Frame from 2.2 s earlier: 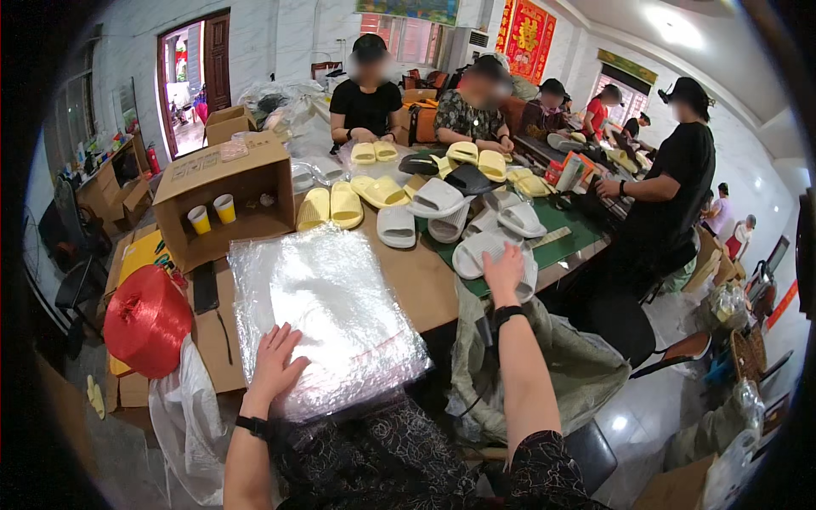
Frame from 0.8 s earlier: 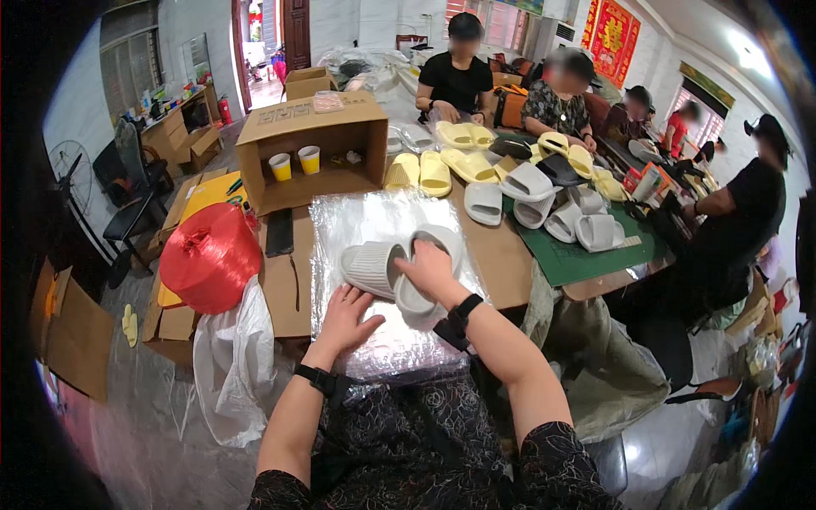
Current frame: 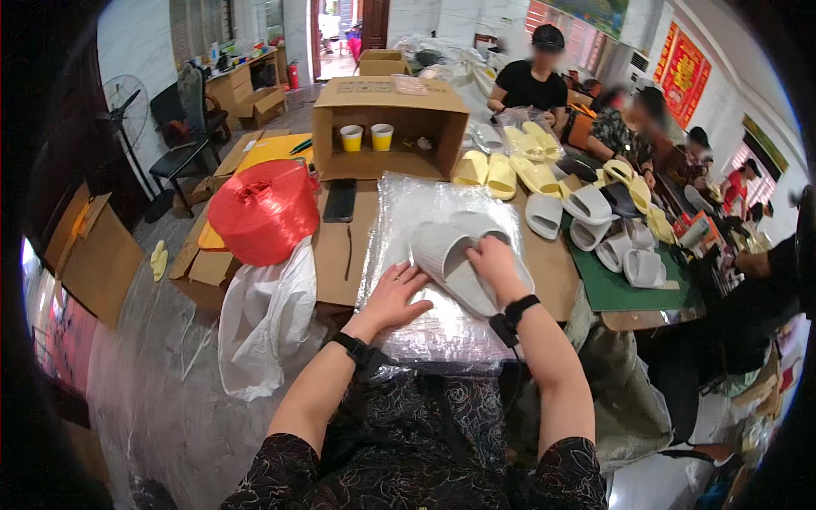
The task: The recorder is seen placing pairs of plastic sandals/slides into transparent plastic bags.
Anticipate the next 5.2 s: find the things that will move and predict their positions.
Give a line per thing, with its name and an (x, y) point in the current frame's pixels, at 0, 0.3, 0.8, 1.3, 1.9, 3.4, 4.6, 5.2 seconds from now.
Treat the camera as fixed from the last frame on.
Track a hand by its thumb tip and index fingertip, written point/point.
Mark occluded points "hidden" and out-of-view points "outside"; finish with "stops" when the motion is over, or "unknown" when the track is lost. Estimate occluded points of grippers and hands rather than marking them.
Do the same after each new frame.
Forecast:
pair of light grey slides: (462, 261) (473, 276) (531, 295) (555, 340) (528, 355) (471, 268) (461, 267) (462, 264)
clear plastic bag: (440, 268) (440, 268) (440, 268) (444, 266) (437, 269) (457, 276) (445, 269) (442, 272)
left hand: (430, 305)/(428, 276) (427, 303)/(427, 271) (432, 313)/(432, 274) (436, 305)/(441, 289) (444, 316)/(446, 291) (467, 324)/(483, 313) (423, 282)/(422, 252) (296, 353)/(282, 333)
right hand: (469, 252)/(480, 253) (476, 264)/(488, 269) (540, 290)/(545, 302) (569, 342)/(564, 335) (541, 355)/(544, 346) (471, 271)/(476, 270) (466, 274)/(487, 275) (466, 271)/(486, 274)

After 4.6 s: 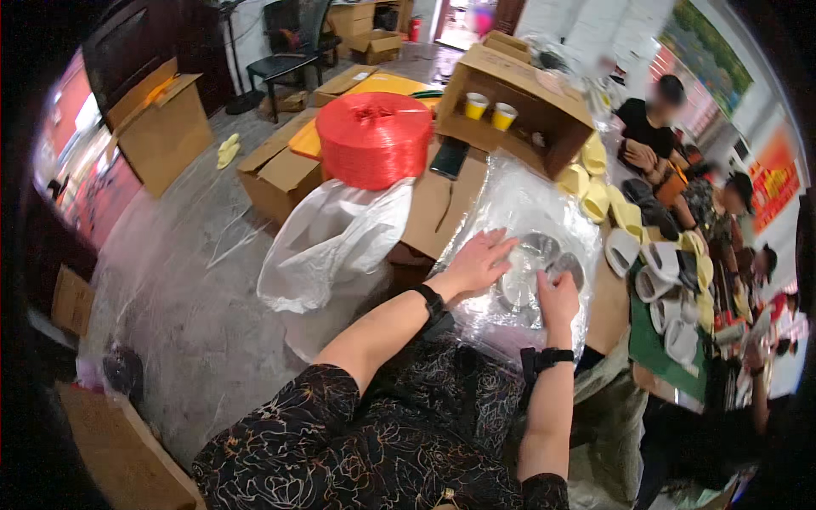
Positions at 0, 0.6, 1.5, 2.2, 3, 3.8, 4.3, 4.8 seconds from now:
pair of light grey slides: (541, 265) (543, 264) (546, 261) (546, 261) (546, 261) (546, 261) (543, 256) (559, 228)
clear plastic bag: (525, 261) (520, 263) (525, 267) (525, 267) (525, 267) (525, 267) (525, 255) (543, 241)
white woven sack: (329, 249) (339, 253) (360, 266) (362, 272) (335, 263) (364, 260) stops
left hand: (504, 264)/(514, 236) (354, 283)/(346, 258) (284, 279)/(292, 280) (266, 236)/(278, 231) (238, 205)/(231, 196) (405, 222)/(402, 207) (560, 256)/(545, 247) (545, 202)/(534, 198)
right hand: (542, 274)/(558, 284) (543, 272)/(558, 282) (401, 302)/(396, 303) (402, 321)/(407, 309) (413, 283)/(403, 285) (594, 294)/(596, 286) (569, 300)/(572, 289) (555, 285)/(563, 275)

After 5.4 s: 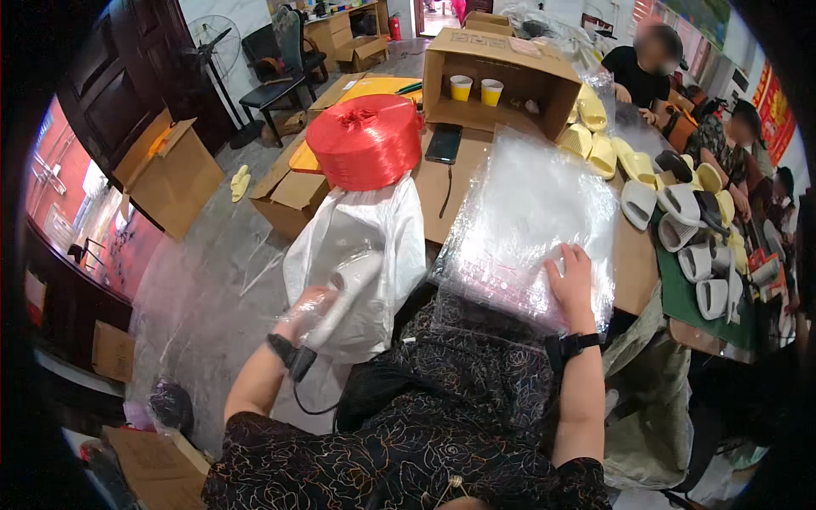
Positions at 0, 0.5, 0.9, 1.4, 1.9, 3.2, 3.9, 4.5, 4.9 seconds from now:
pair of light grey slides: (344, 296) (369, 252) (352, 283) stops
pair of black slides: hidden hidden hidden hidden hidden (679, 206) (698, 209) (590, 233) (577, 242)
pair of light grey slides: (658, 205) (658, 205) (658, 205) (658, 205) (658, 205) (641, 215) (649, 225) stops
clear plastic bag: (338, 296) (374, 259) (357, 269) hidden hidden hidden hidden hidden hidden
left hand: (338, 289)/(346, 295) (369, 235)/(363, 242) (360, 325)/(367, 319) (353, 287)/(356, 280) (502, 262)/(513, 239) (508, 267)/(516, 242) (514, 269)/(521, 244) stops
right hand: (549, 264)/(567, 245) (555, 270)/(571, 252) (551, 265)/(566, 246) (554, 265)/(570, 247) (560, 282)/(572, 263) (646, 246)/(653, 249) (707, 201)/(708, 203) (574, 218)/(572, 216) (598, 245)/(610, 241)

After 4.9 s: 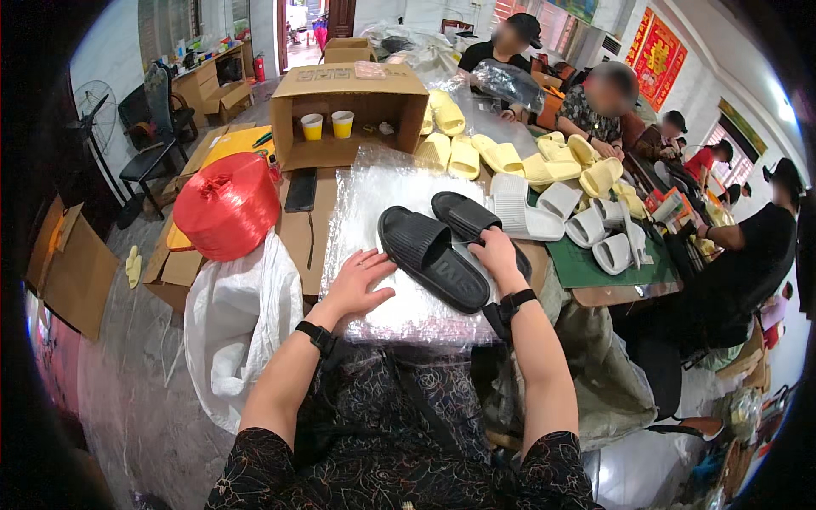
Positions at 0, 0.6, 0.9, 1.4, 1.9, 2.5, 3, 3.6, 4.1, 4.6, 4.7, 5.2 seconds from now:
pair of black slides: (453, 249) (453, 249) (451, 271) (504, 286) (523, 313) (469, 345) (481, 355) (461, 325) (419, 286) (415, 245) stops
left hand: (391, 293)/(393, 265) (392, 295)/(394, 268) (388, 294)/(392, 265) (399, 303)/(397, 260) (410, 286)/(410, 269) (412, 297)/(412, 279) (399, 263)/(404, 266) (424, 286)/(431, 285) (428, 312)/(446, 311) (392, 271)/(409, 284) (369, 259)/(385, 270) (426, 235)/(403, 232)
right hand: (474, 245)/(485, 237) (451, 242)/(465, 240) (448, 266)/(469, 269) (514, 285)/(512, 289) (539, 319)/(539, 313) (485, 356)/(499, 354) (491, 380)/(508, 376) (464, 326)/(479, 325) (420, 298)/(425, 287) (406, 271)/(417, 240) (402, 314)/(399, 286) (464, 272)/(460, 261)

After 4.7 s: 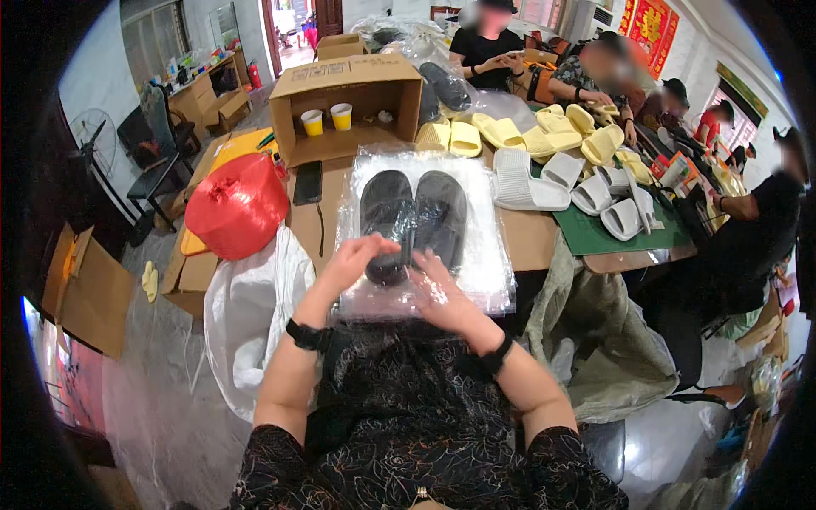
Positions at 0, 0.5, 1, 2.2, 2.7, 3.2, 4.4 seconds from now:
pair of black slides: (413, 223) (419, 225) (418, 221) (236, 377) (281, 323) (260, 330) (260, 330)
clear plastic bag: (418, 233) (420, 232) (416, 230) (246, 379) (292, 326) (281, 342) hidden
left hand: (378, 239)/(395, 249) (434, 214)/(411, 213) (423, 207)/(411, 208) (248, 361)/(239, 363) (285, 300)/(277, 296) (307, 339)/(319, 333) (326, 276)/(313, 247)
right hand: (415, 292)/(409, 263) (474, 248)/(469, 237) (470, 254)/(465, 238) (478, 253)/(473, 236) (479, 253)/(475, 238) (479, 250)/(474, 236) (474, 254)/(467, 243)

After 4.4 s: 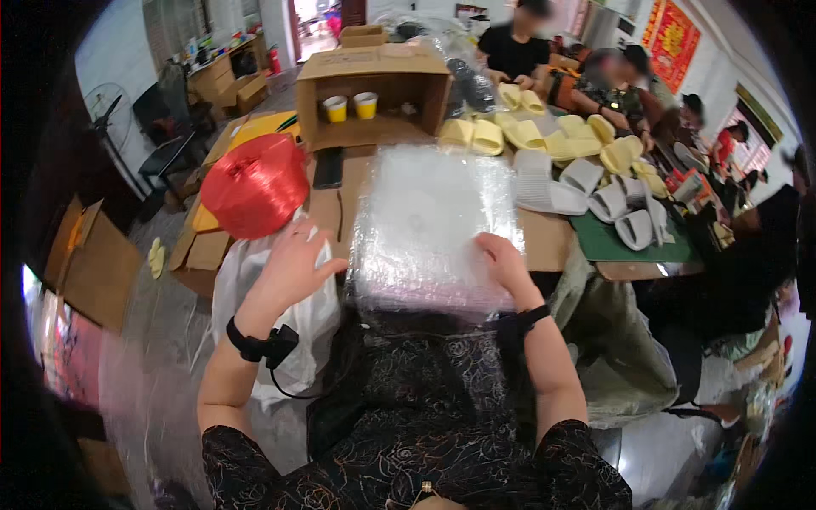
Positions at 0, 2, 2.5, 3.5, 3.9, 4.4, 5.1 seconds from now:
pair of light grey slides: (544, 186) (480, 231) (480, 235) (550, 273) (542, 282) (546, 291) (482, 294)
left hand: (339, 263)/(327, 233) (421, 261)/(419, 236) (421, 264)/(423, 239) (437, 257)/(439, 237) (438, 240)/(436, 235) (440, 266)/(448, 249) (437, 238)/(452, 235)
right hand: (486, 250)/(480, 239) (459, 245)/(469, 237) (488, 230)/(494, 225) (562, 270)/(556, 269) (553, 280)/(549, 280) (560, 288)/(554, 291) (493, 301)/(499, 291)

